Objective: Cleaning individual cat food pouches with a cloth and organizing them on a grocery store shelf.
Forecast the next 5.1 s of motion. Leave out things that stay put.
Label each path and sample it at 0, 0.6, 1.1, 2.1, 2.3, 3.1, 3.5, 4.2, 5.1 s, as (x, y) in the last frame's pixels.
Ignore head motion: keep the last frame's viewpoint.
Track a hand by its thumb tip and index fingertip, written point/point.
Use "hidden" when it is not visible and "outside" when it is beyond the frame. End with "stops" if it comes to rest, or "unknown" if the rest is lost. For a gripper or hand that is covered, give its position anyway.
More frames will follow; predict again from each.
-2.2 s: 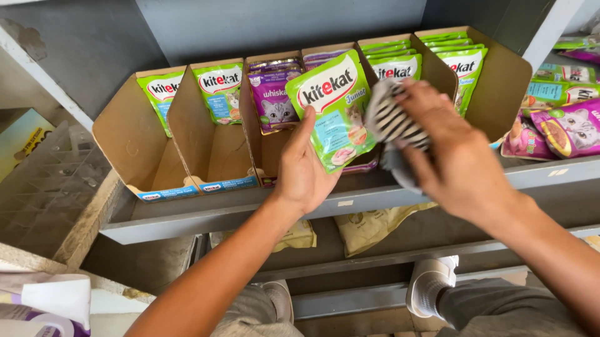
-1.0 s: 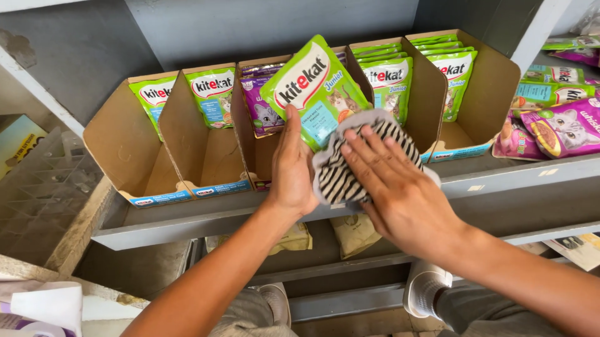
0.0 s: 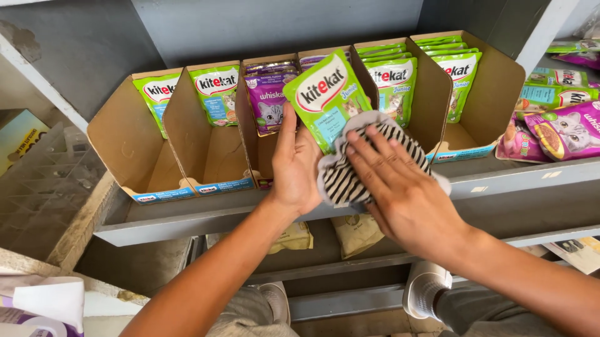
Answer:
black and white striped cloth: (370, 161) (373, 159) (363, 171) (364, 169) (369, 157) (363, 167) (360, 172) (361, 181) (380, 144)
left hand: (284, 111)/(344, 94) (288, 114)/(337, 92) (293, 115)/(330, 96) (295, 116)/(334, 97) (293, 115)/(334, 96) (295, 117)/(337, 101) (296, 117)/(337, 104) (298, 118)/(338, 104) (298, 116)/(340, 99)
right hand: (367, 200)/(351, 148) (368, 197)/(357, 140) (358, 213)/(347, 153) (362, 210)/(348, 152) (365, 197)/(360, 135) (362, 207)/(348, 147) (363, 211)/(342, 153) (366, 216)/(335, 169) (379, 182)/(364, 127)

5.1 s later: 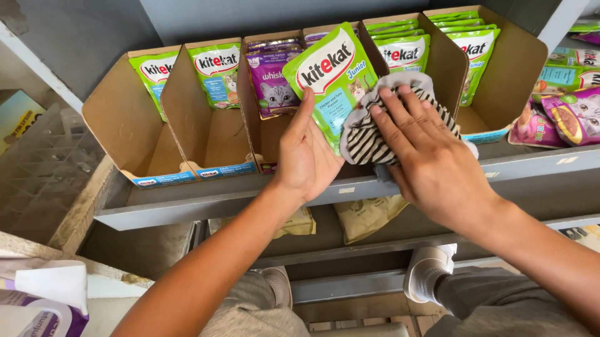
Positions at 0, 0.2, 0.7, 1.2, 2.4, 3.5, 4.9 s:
green Kitekat Junior cat food pouch: (337, 86) (342, 85) (358, 97) (357, 96) (331, 87) (364, 109) (342, 90)
black and white striped cloth: (394, 124) (379, 140) (378, 125) (367, 147) (391, 136) (366, 126) (411, 123)
left hand: (306, 92)/(351, 74) (309, 96)/(352, 81) (294, 95)/(362, 81) (294, 94)/(356, 88) (274, 92)/(338, 72) (302, 99)/(368, 91) (267, 85)/(358, 60)
right hand: (390, 164)/(378, 105) (383, 176)/(356, 127) (375, 173)/(358, 114) (363, 198)/(339, 143) (391, 180)/(368, 123) (358, 181)/(345, 116) (412, 137)/(409, 90)

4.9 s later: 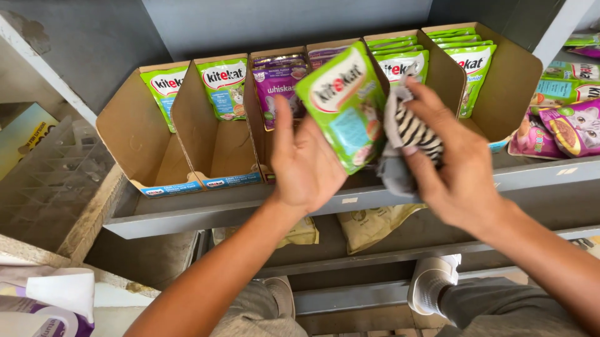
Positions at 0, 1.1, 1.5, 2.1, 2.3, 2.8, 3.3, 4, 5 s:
green Kitekat Junior cat food pouch: (344, 108) (358, 118) (369, 126) (362, 137) (371, 136) (371, 130) (369, 128) stops
black and white striped cloth: (411, 139) (467, 99) (380, 123) (362, 149) (387, 126) (374, 140) (361, 151) (362, 141) (362, 144)
left hand: (273, 103)/(359, 79) (340, 119)/(361, 109) (308, 115)/(369, 103) (294, 112)/(367, 106) (301, 113)/(374, 106) (330, 127)/(363, 115) (310, 117)/(368, 109) (306, 114)/(364, 104) (306, 117)/(364, 109)
right hand: (412, 151)/(407, 108) (480, 101)/(476, 86) (376, 171)/(366, 111) (360, 198)/(339, 141) (369, 169)/(370, 108) (370, 188)/(354, 128) (358, 199)/(340, 142) (364, 185)/(347, 127) (360, 191)/(339, 134)

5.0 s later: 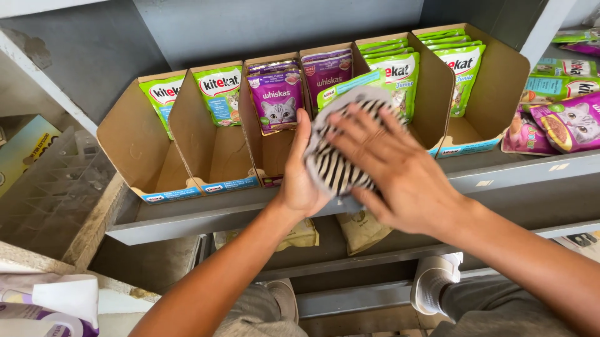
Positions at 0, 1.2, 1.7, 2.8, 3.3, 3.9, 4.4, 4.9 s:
green Kitekat Junior cat food pouch: (356, 125) (365, 129) (346, 119) (337, 111) (339, 113) (342, 116) (338, 116) (335, 112)
black and white striped cloth: (353, 142) (374, 126) (354, 161) (359, 148) (363, 150) (370, 135) (354, 165) (357, 145)
left hand: (298, 116)/(355, 107) (306, 119)/(363, 103) (288, 116)/(347, 101) (282, 116)/(336, 99) (292, 116)/(348, 109) (299, 113)/(346, 99) (295, 115)/(340, 106) (294, 112)/(353, 109)
right hand: (354, 189)/(330, 133) (362, 169)/(356, 104) (355, 206)/(330, 154) (362, 191)/(337, 137) (358, 196)/(335, 141) (362, 179)/(356, 121) (352, 208)/(328, 158) (362, 188)/(336, 131)

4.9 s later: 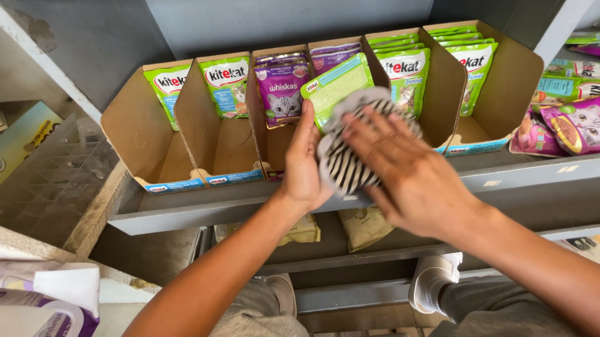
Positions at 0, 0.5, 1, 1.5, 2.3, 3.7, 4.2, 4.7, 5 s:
green Kitekat Junior cat food pouch: (347, 109) (329, 100) (324, 94) (328, 97) (330, 101) (330, 103) (350, 106) (365, 118) (371, 125)
black and white striped cloth: (368, 142) (369, 157) (371, 151) (374, 155) (363, 171) (364, 165) (369, 159) (369, 141) (368, 146)
left hand: (305, 107)/(364, 106) (300, 102)/(342, 81) (289, 101)/(333, 80) (294, 99)/(344, 75) (294, 101)/(348, 77) (294, 100)/(350, 80) (290, 107)/(350, 103) (297, 108)/(367, 108) (304, 108)/(370, 106)
right hand: (372, 187)/(348, 128) (367, 204)/(348, 145) (367, 195)/(353, 133) (371, 202)/(356, 144) (366, 213)/(341, 157) (373, 202)/(339, 154) (386, 191)/(340, 154) (376, 185)/(342, 131) (372, 193)/(338, 139)

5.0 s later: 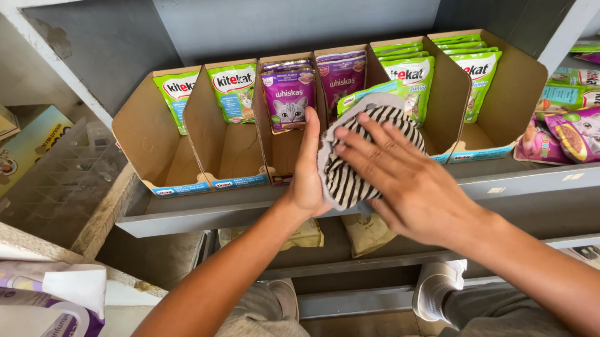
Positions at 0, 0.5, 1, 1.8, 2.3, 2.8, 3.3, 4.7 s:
green Kitekat Junior cat food pouch: (373, 131) (379, 130) (355, 122) (363, 117) (391, 112) (423, 94) (453, 34) (403, 92)
black and white striped cloth: (370, 152) (386, 132) (375, 175) (379, 148) (442, 146) (499, 126) (497, 174) (500, 177)
left hand: (307, 115)/(372, 113) (319, 117)/(385, 115) (287, 114)/(362, 107) (316, 125)/(378, 102) (377, 135)/(354, 80) (409, 95)/(417, 52) (442, 27)/(440, 4) (430, 143)/(426, 141)
right hand: (374, 198)/(340, 145) (384, 178)/(368, 113) (390, 220)/(347, 179) (362, 189)/(372, 115) (420, 144)/(420, 127) (478, 122)/(476, 117) (440, 175)/(454, 142) (429, 175)/(460, 160)

